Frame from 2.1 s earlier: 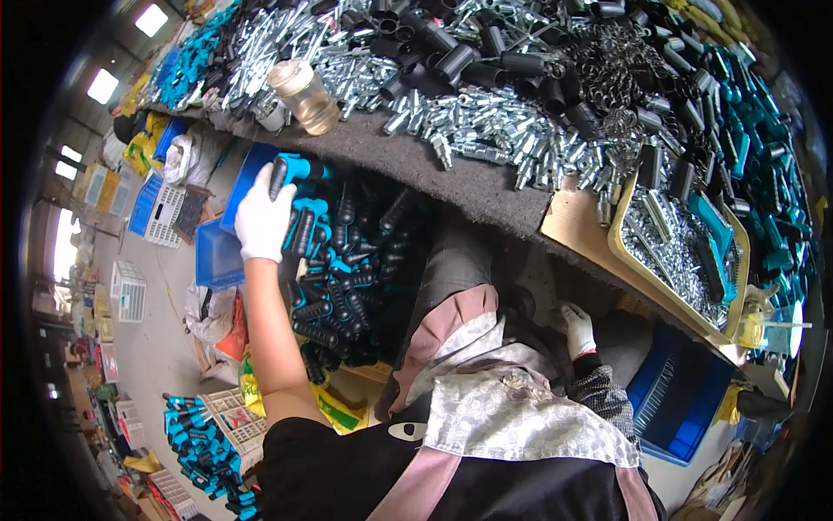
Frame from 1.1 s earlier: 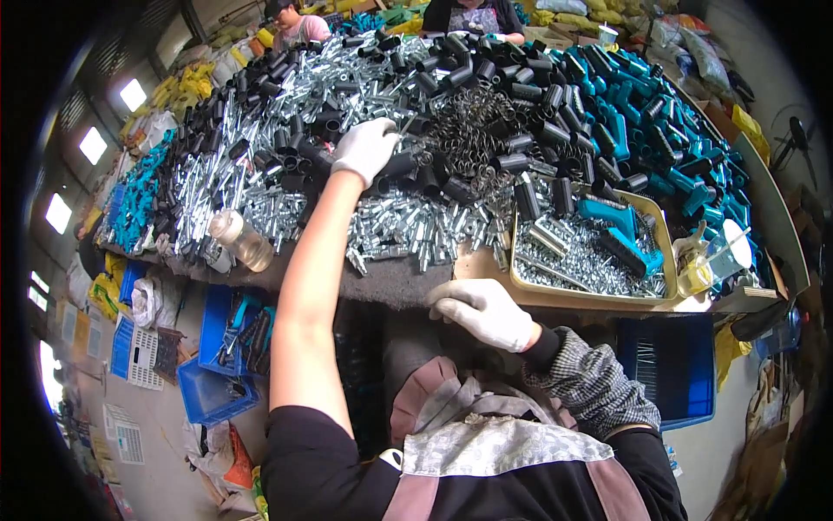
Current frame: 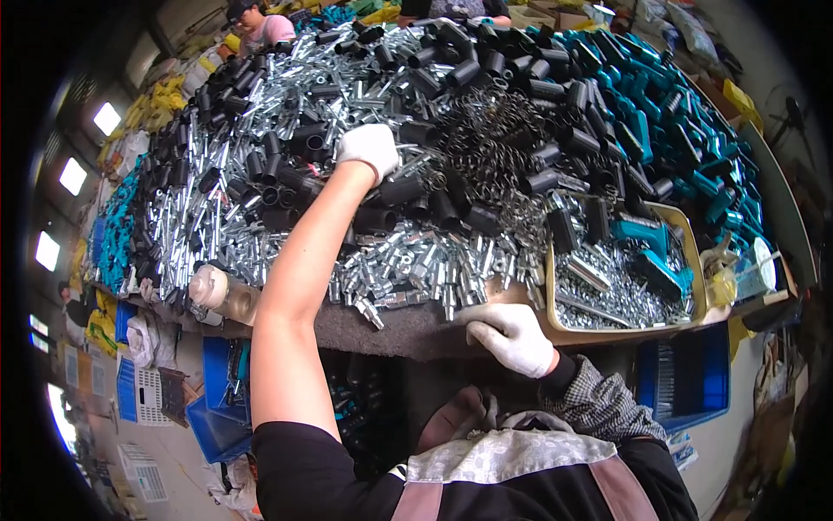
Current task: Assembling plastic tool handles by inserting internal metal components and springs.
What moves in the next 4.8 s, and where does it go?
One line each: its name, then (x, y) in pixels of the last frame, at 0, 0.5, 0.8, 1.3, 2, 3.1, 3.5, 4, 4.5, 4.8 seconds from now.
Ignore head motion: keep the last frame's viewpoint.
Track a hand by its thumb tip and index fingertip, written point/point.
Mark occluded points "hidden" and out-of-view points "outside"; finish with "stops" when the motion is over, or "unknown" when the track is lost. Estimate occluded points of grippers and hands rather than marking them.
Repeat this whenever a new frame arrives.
slotted metal tube: (394, 152) (435, 272) (433, 356) (456, 363) (432, 377) (439, 377) (463, 381) (528, 402) (551, 412) (548, 411)
dark coil spring: hidden hidden hidden hidden (637, 183) (503, 371) (530, 372) (565, 391) (574, 402) (567, 399)
left hand: (386, 150)/(379, 150) (403, 255)/(405, 249) (379, 324)/(421, 306) (475, 396)/(491, 349) (474, 403)/(461, 375) (390, 382)/(384, 335) (417, 391)/(413, 346) (511, 415)/(521, 385) (549, 421)/(551, 405) (543, 420)/(544, 402)
right hand: (470, 328)/(460, 320) (471, 335)/(480, 282) (471, 373)/(472, 338) (478, 384)/(457, 362) (638, 191)/(644, 188) (525, 375)/(523, 358) (549, 379)/(546, 360) (569, 401)/(564, 382) (667, 345)/(666, 341) (652, 361)/(650, 358)

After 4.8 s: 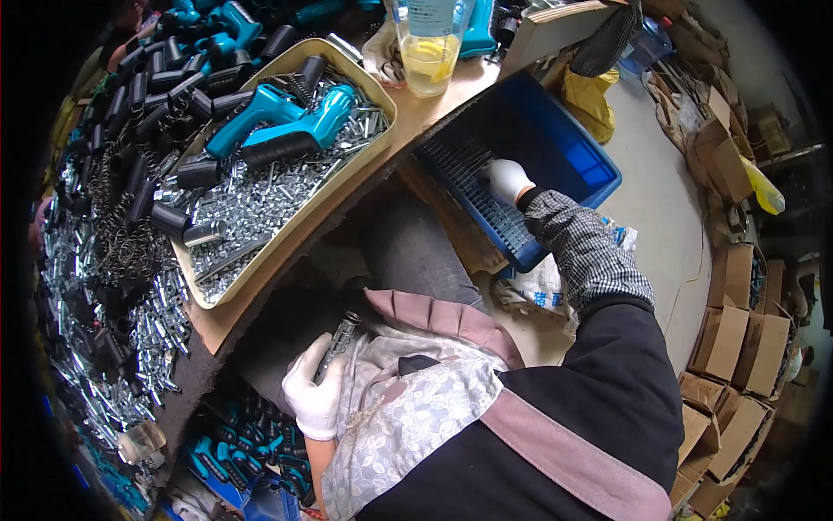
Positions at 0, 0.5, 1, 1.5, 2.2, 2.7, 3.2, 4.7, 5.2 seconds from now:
slotted metal tube: (337, 346) (335, 350) (288, 362) (275, 375) (301, 398) (311, 399) (318, 395) (302, 373) (289, 360)
dark coil spring: (353, 319) (349, 317) (284, 319) (269, 340) (312, 365) (323, 367) (328, 369) (306, 340) (294, 329)
thin metal plunger rod: hidden hidden (335, 342) (328, 370) (335, 324) (328, 346) (333, 362) hidden hidden
left hand: (338, 359)/(327, 341) (339, 361)/(327, 340) (305, 377)/(282, 354) (279, 392)/(271, 370) (314, 407)/(291, 389) (321, 408)/(301, 391) (327, 405)/(309, 387) (311, 385)/(295, 371) (298, 375)/(284, 361)
right hand: (488, 181)/(485, 179) (487, 171)/(487, 169) (340, 344)/(330, 328) (345, 380)/(328, 365) (342, 325)/(338, 316) (329, 360)/(326, 349) (329, 391)/(325, 358) (247, 45)/(246, 42) (247, 22)/(250, 21)

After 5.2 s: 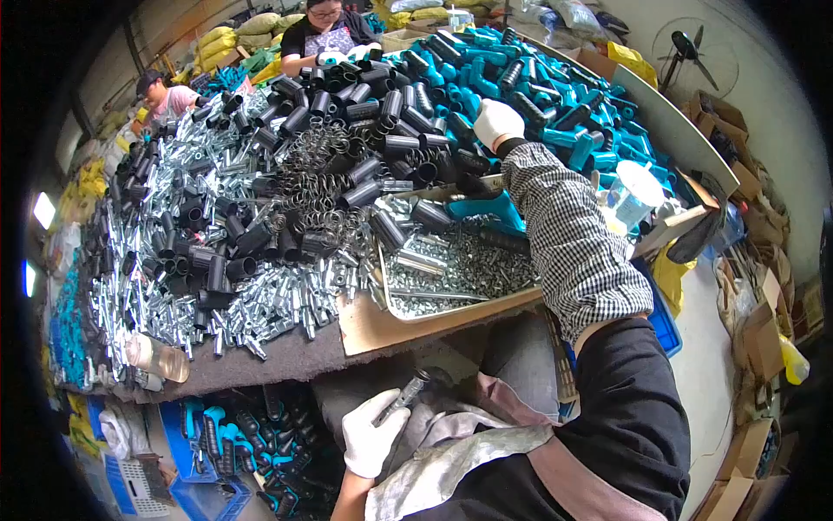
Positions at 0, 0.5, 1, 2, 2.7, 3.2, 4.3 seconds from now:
slotted metal tube: (402, 399) (404, 388) (402, 401) (419, 453) hidden hidden hidden
teal plastic barrel: hidden hidden (443, 147) (449, 435) (453, 415) (440, 418) (445, 426)
left hand: (404, 414)/(395, 397) (409, 403)/(400, 385) (404, 416)/(395, 394) (445, 460)/(433, 430) (458, 436)/(445, 404) (443, 431)/(433, 403) (450, 443)/(446, 414)
right hand: (478, 118)/(477, 117) (447, 103)/(454, 99) (481, 129)/(481, 123) (463, 430)/(448, 407) (499, 252)/(494, 251) (462, 391)/(456, 387) (448, 437)/(458, 415)

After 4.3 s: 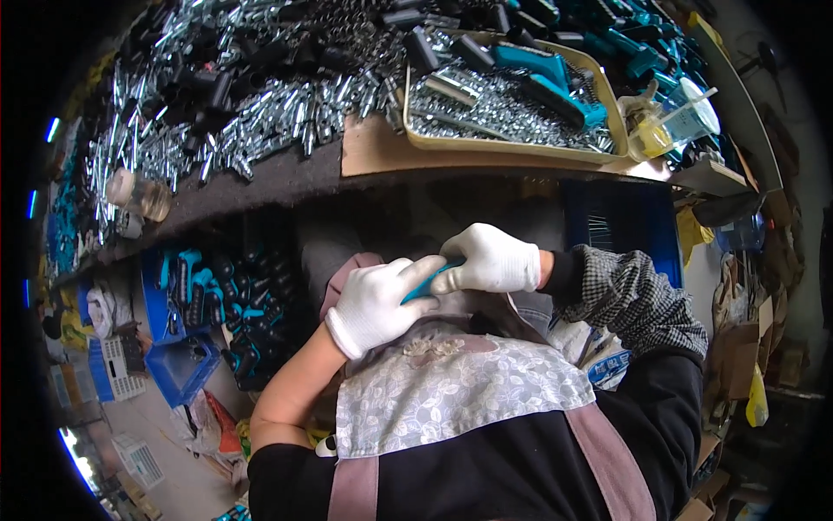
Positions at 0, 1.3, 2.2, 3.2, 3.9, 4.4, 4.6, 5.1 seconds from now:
teal plastic barrel: (432, 280) (463, 251) (459, 261) (450, 270) (426, 283) (459, 256) (439, 248) (413, 209)
left hand: (432, 302)/(437, 263) (441, 270)/(435, 213) (442, 268)/(445, 217) (439, 273)/(439, 225) (435, 299)/(433, 226) (434, 285)/(441, 248) (429, 278)/(422, 240) (408, 238)/(412, 208)
right hand: (432, 293)/(448, 273) (458, 228)/(457, 224) (468, 241)/(465, 243) (469, 251)/(462, 251) (452, 294)/(437, 264) (492, 108)/(500, 100) (509, 94)/(505, 88) (423, 230)/(425, 220)

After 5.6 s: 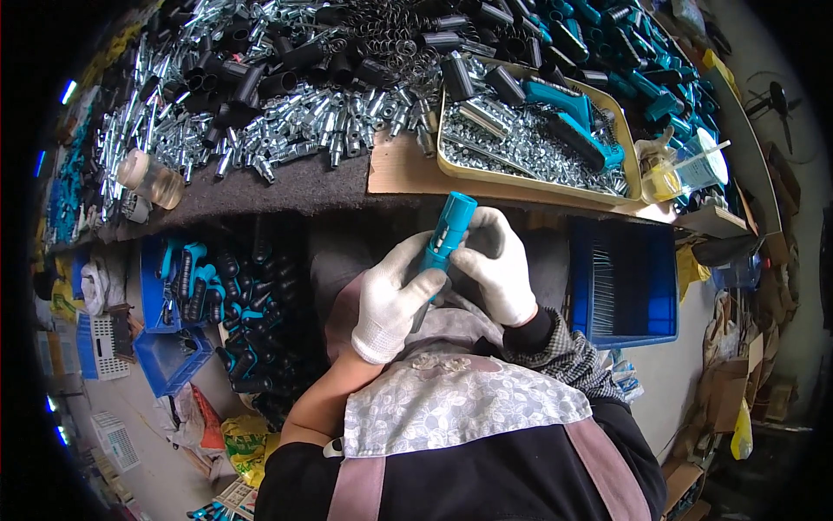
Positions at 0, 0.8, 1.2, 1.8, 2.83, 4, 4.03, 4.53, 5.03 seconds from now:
slotted metal tube: (422, 313) (413, 307) (412, 327) hidden hidden hidden hidden hidden hidden
teal plastic barrel: (446, 234) (429, 227) (444, 252) (443, 302) (456, 263) (451, 278) (449, 279) (421, 296) (408, 315)
black ribbed grip sleeve: (505, 85) (499, 79) (498, 189) (457, 259) (456, 266) (458, 274) (456, 275) (431, 292) (429, 313)
teal pistol-grip handle: (586, 142) (586, 142) (586, 142) (586, 142) (599, 135) (569, 192) (567, 192) (514, 280) (493, 302)
left hand: (442, 271)/(437, 236) (418, 245)/(429, 222) (433, 271)/(438, 243) (453, 287)/(454, 252) (470, 292)/(446, 243) (468, 307)/(454, 254) (466, 308)/(453, 255) (431, 326)/(430, 274) (417, 338)/(425, 294)
right hand: (453, 252)/(461, 217) (500, 90)/(503, 65) (513, 201)/(497, 153) (478, 262)/(467, 220) (581, 162)/(576, 149) (608, 188)/(560, 169) (605, 188)/(556, 170) (508, 305)/(481, 261) (487, 313)/(468, 294)

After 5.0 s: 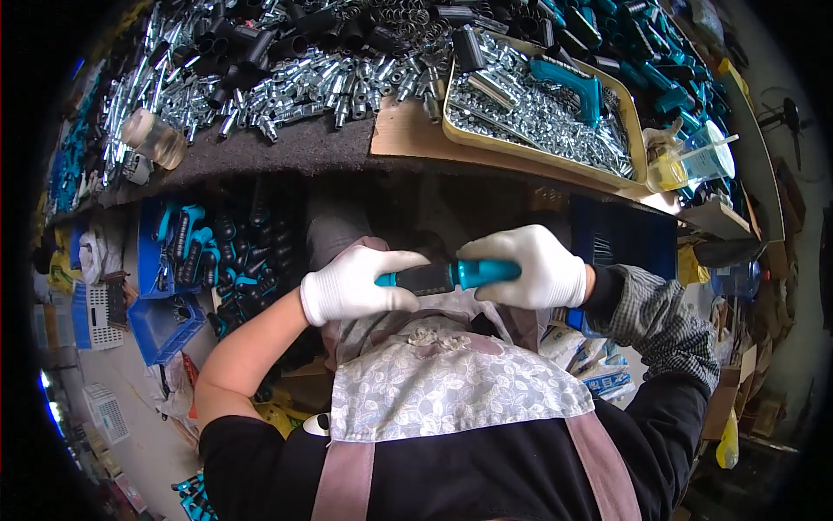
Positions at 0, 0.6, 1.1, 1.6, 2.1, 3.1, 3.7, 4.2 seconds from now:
slotted metal tube: hidden hidden hidden hidden hidden (400, 250) (414, 260) (412, 261)
black ribbed grip sleeve: (426, 279) (414, 286) (380, 253) (370, 248) (429, 256) (439, 263) hidden hidden
teal pistol-grip handle: (492, 272) (483, 266) (427, 241) (407, 214) (467, 293) (533, 262) (525, 266) (535, 268)
silver metal nozzle: hidden hidden hidden hidden hidden (366, 241) (380, 252) (380, 253)
left hand: (411, 304)/(423, 260) (400, 293)/(402, 272) (391, 271)/(384, 256) (395, 275)/(391, 256) (368, 202)/(378, 177) (369, 245)/(375, 233) (378, 267)/(394, 251) (376, 258)/(380, 243)
right hand: (485, 283)/(467, 263) (510, 231)/(483, 202) (470, 267)/(449, 226) (467, 290)/(445, 262) (412, 246)/(402, 238) (419, 276)/(415, 234) (425, 279)/(419, 252) (426, 279)/(423, 250)

